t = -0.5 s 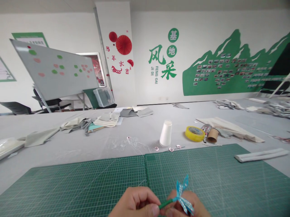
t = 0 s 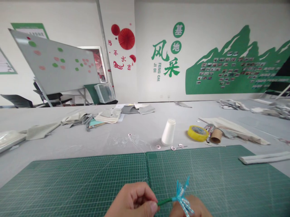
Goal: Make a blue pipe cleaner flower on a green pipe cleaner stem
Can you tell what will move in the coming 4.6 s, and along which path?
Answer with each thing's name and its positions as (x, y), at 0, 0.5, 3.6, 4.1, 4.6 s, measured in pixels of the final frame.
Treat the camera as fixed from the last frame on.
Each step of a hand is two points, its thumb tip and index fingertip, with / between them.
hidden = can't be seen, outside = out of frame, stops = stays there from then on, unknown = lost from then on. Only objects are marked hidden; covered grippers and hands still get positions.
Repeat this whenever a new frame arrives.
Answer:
blue pipe cleaner flower with green stem: (177, 198) (192, 216) hidden (158, 182) (153, 185)
left hand: (160, 207)/(152, 210) outside unknown

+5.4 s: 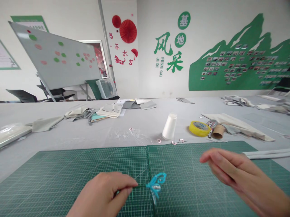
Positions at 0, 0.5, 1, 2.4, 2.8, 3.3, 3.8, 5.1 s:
blue pipe cleaner flower with green stem: (150, 186) (141, 151) (156, 164) hidden outside (159, 178) (164, 176) (166, 195)
left hand: (130, 186)/(140, 189) (129, 160)/(133, 159) (142, 171)/(147, 172) outside (140, 212)/outside (140, 184)/(139, 196) (147, 183)/(144, 191) (143, 196)/(146, 208)

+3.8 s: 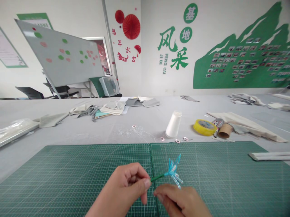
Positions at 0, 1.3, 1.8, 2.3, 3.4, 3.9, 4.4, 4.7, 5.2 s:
blue pipe cleaner flower with green stem: (168, 174) (170, 193) (165, 170) (182, 204) (168, 176) (165, 167) (159, 167) (162, 181) (157, 177)
left hand: (151, 180)/(148, 188) (146, 193)/(150, 205) (151, 177)/(148, 185) (156, 203)/(155, 207) (149, 183)/(150, 194) (151, 176)/(149, 182) (148, 173)/(148, 182) (147, 183)/(146, 193) (145, 180)/(143, 189)

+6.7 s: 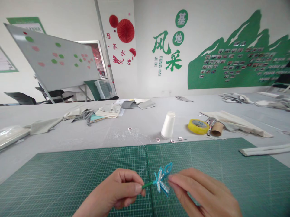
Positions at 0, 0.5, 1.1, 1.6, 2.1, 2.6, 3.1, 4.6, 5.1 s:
blue pipe cleaner flower with green stem: (156, 182) (159, 187) (159, 185) (157, 179) (160, 177) (159, 171) (170, 198) (154, 175) (156, 168)
left hand: (145, 185)/(143, 194) (148, 192)/(147, 201) (146, 190)/(146, 198) (145, 183)/(143, 192) (147, 182)/(146, 192) (148, 181)/(144, 185) (147, 200)/(147, 207) (131, 181)/(136, 190) (134, 177)/(140, 183)
right hand: (176, 182)/(168, 181) (175, 181)/(169, 180) (183, 164)/(181, 169) (191, 167)/(185, 170) (151, 207)/(147, 174) (151, 192)/(152, 197) (149, 196)/(153, 202) unknown

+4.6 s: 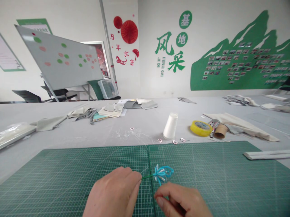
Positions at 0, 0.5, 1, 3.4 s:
blue pipe cleaner flower with green stem: (156, 174) (159, 167) (159, 167) (159, 171)
left hand: (134, 179)/(139, 188) (137, 176)/(143, 181) (142, 174)/(142, 187) (146, 179)/(143, 187)

